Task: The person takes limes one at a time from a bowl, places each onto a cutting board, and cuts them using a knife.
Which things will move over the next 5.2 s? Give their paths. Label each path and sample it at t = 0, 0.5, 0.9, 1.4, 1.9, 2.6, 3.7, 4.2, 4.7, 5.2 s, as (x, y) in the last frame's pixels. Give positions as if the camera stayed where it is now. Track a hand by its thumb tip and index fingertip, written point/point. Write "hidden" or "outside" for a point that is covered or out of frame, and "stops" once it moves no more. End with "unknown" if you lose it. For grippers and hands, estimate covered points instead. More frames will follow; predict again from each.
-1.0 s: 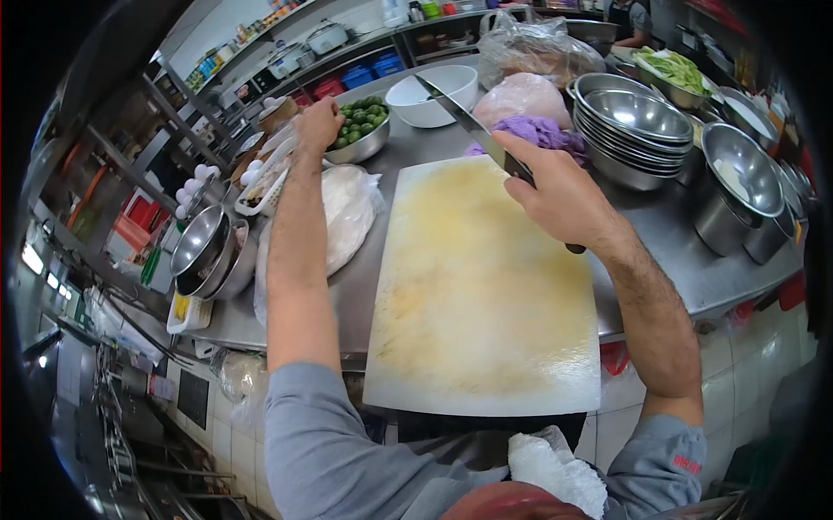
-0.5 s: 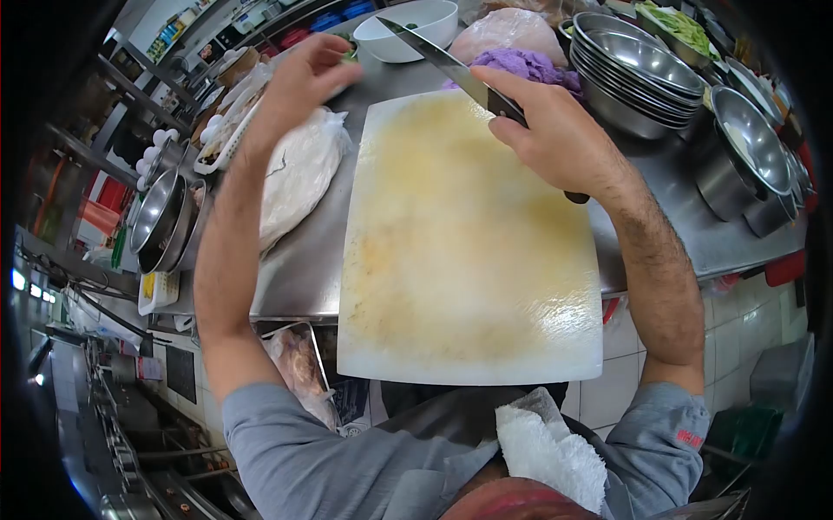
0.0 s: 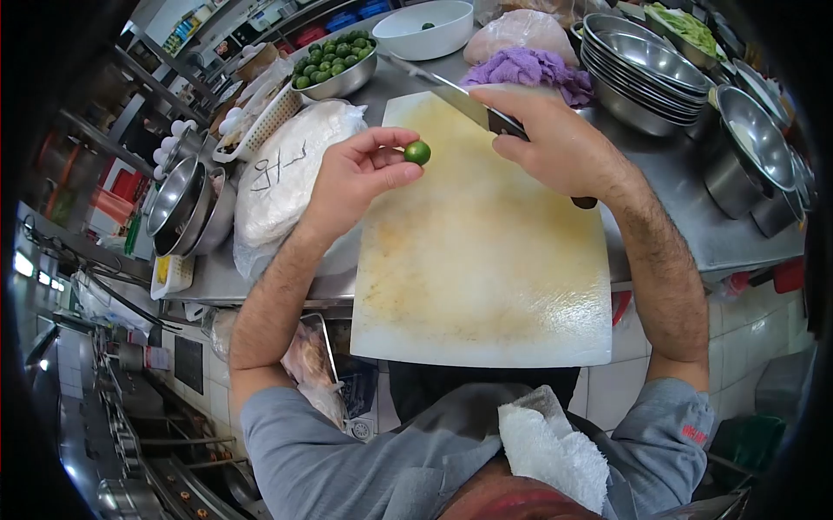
kitchen knife with black handle: (484, 116) (491, 194) (498, 199) (503, 217) (469, 192) (443, 179) (515, 84) (509, 85) (496, 101) (492, 181)
small green lime: (416, 152) (420, 164) (422, 166) (421, 166) (418, 169) (413, 172) (412, 37) (423, 24) stops
small green lime: hidden hidden hidden hidden hidden hidden hidden hidden (389, 81) (416, 164)
left hand: (415, 171)/(414, 136) (423, 174)/(420, 155) (423, 172)/(419, 156) (422, 171)/(420, 156) (419, 172)/(416, 157) (418, 174)/(419, 157) (418, 39)/(408, 28) (344, 50)/(344, 37) (391, 93)/(386, 74) (420, 173)/(421, 142)
right hand: (502, 139)/(474, 91) (526, 219)/(503, 187) (531, 238)/(508, 180) (549, 259)/(526, 210) (510, 233)/(477, 175) (466, 200)/(442, 159) (533, 103)/(515, 59) (528, 107)/(511, 68) (519, 128)/(498, 83) (518, 213)/(492, 161)

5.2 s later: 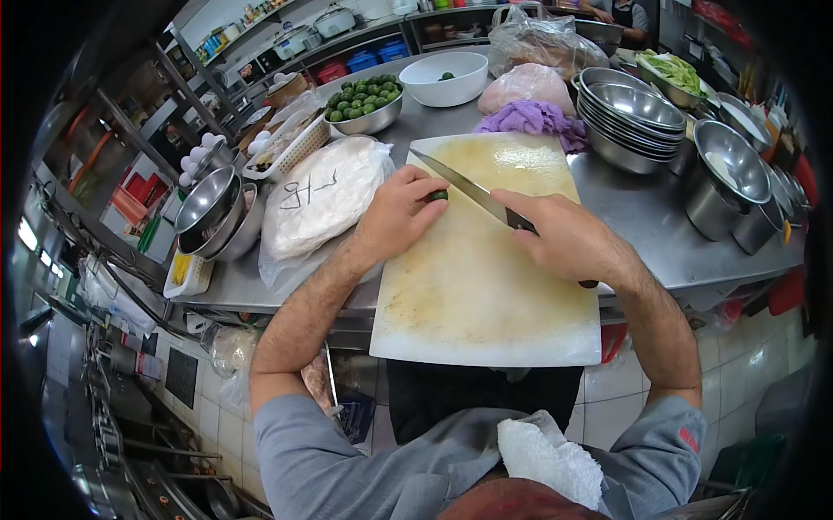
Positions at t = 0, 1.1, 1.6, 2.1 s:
kitchen knife with black handle: (500, 211) (498, 228) (469, 208) (452, 196)
right hand: (520, 236)/(501, 195) (524, 259)/(500, 212) (493, 228)/(469, 192) (473, 214)/(453, 185)

